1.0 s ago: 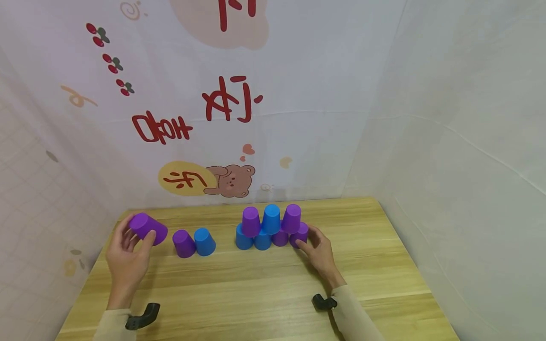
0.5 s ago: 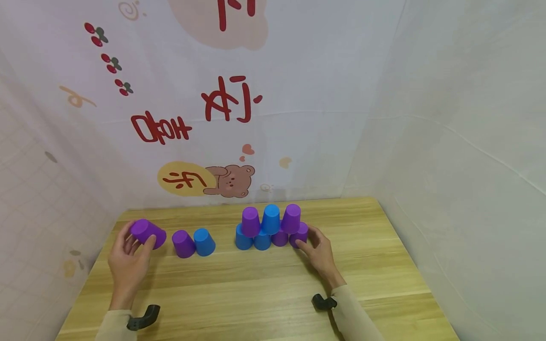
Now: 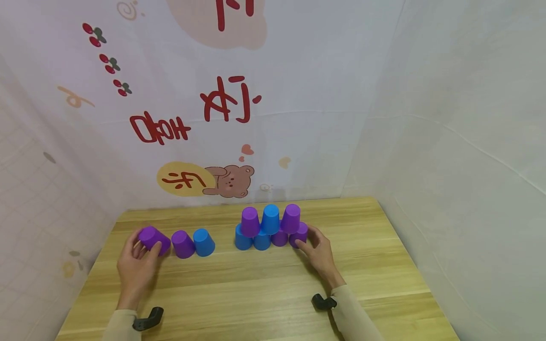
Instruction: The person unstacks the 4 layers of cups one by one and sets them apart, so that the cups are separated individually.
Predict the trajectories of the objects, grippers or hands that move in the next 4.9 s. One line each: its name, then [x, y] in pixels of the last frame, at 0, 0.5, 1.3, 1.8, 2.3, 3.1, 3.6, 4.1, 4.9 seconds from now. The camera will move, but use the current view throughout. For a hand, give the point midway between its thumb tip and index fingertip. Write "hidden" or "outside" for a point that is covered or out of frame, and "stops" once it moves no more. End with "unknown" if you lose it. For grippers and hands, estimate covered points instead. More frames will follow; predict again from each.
left hand: [146, 237] [152, 240] [155, 242] [154, 243] [154, 241] [151, 229] [167, 219] [188, 212] [218, 208]

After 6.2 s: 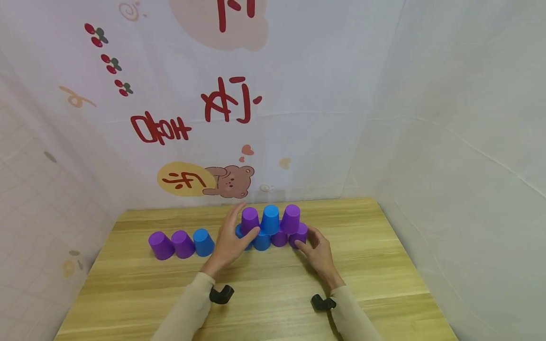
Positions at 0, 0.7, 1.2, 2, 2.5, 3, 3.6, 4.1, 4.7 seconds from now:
purple plastic cup: [250, 222] [248, 222] [248, 220] [245, 222] [241, 227] [233, 240] [223, 260] [208, 273] [197, 270]
left hand: [251, 216] [251, 217] [251, 216] [248, 216] [242, 223] [235, 237] [223, 257] [207, 271] [195, 268]

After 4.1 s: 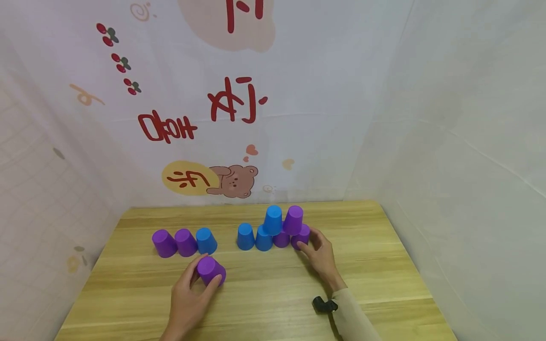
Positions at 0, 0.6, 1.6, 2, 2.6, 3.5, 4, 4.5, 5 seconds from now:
purple plastic cup: [212, 271] [201, 268] [201, 264] [201, 262] stops
left hand: [211, 269] [199, 266] [200, 261] stops

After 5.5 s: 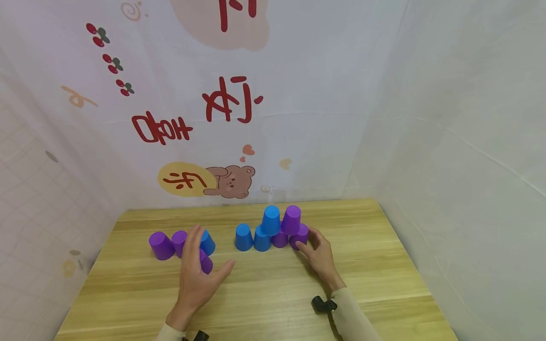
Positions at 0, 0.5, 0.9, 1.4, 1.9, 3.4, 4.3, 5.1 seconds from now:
blue plastic cup: [270, 221] [270, 221] [270, 221] [270, 221] [270, 221] [261, 227] [229, 235] [175, 241]
left hand: [217, 247] [248, 235] [260, 223] [269, 216] [273, 216] [262, 221] [225, 230] [167, 239]

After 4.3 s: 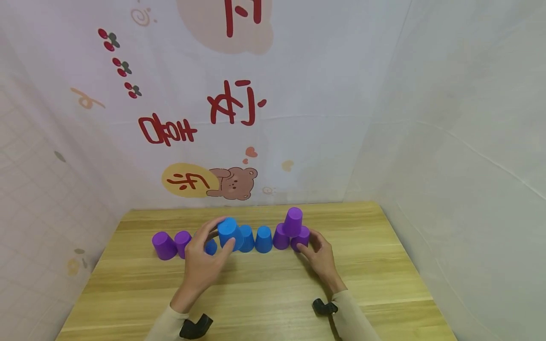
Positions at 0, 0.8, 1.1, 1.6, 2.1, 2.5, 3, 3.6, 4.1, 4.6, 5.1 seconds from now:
blue plastic cup: [231, 235] [178, 241] [171, 247] [170, 253] [172, 256] [175, 261] [179, 263] stops
left hand: [227, 230] [171, 238] [164, 244] [163, 249] [165, 253] [169, 258] [172, 260] stops

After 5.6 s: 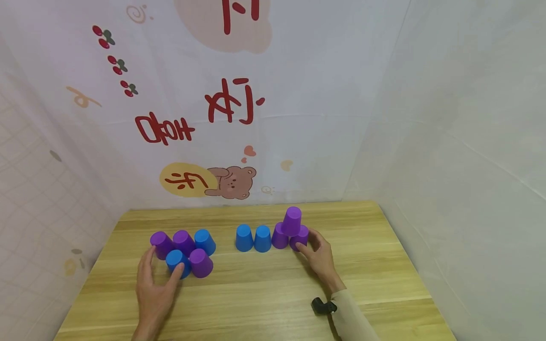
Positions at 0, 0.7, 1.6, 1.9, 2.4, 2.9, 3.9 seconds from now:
left hand: [164, 257] [188, 243] [254, 227] [271, 222] [284, 217] [293, 214] [295, 217]

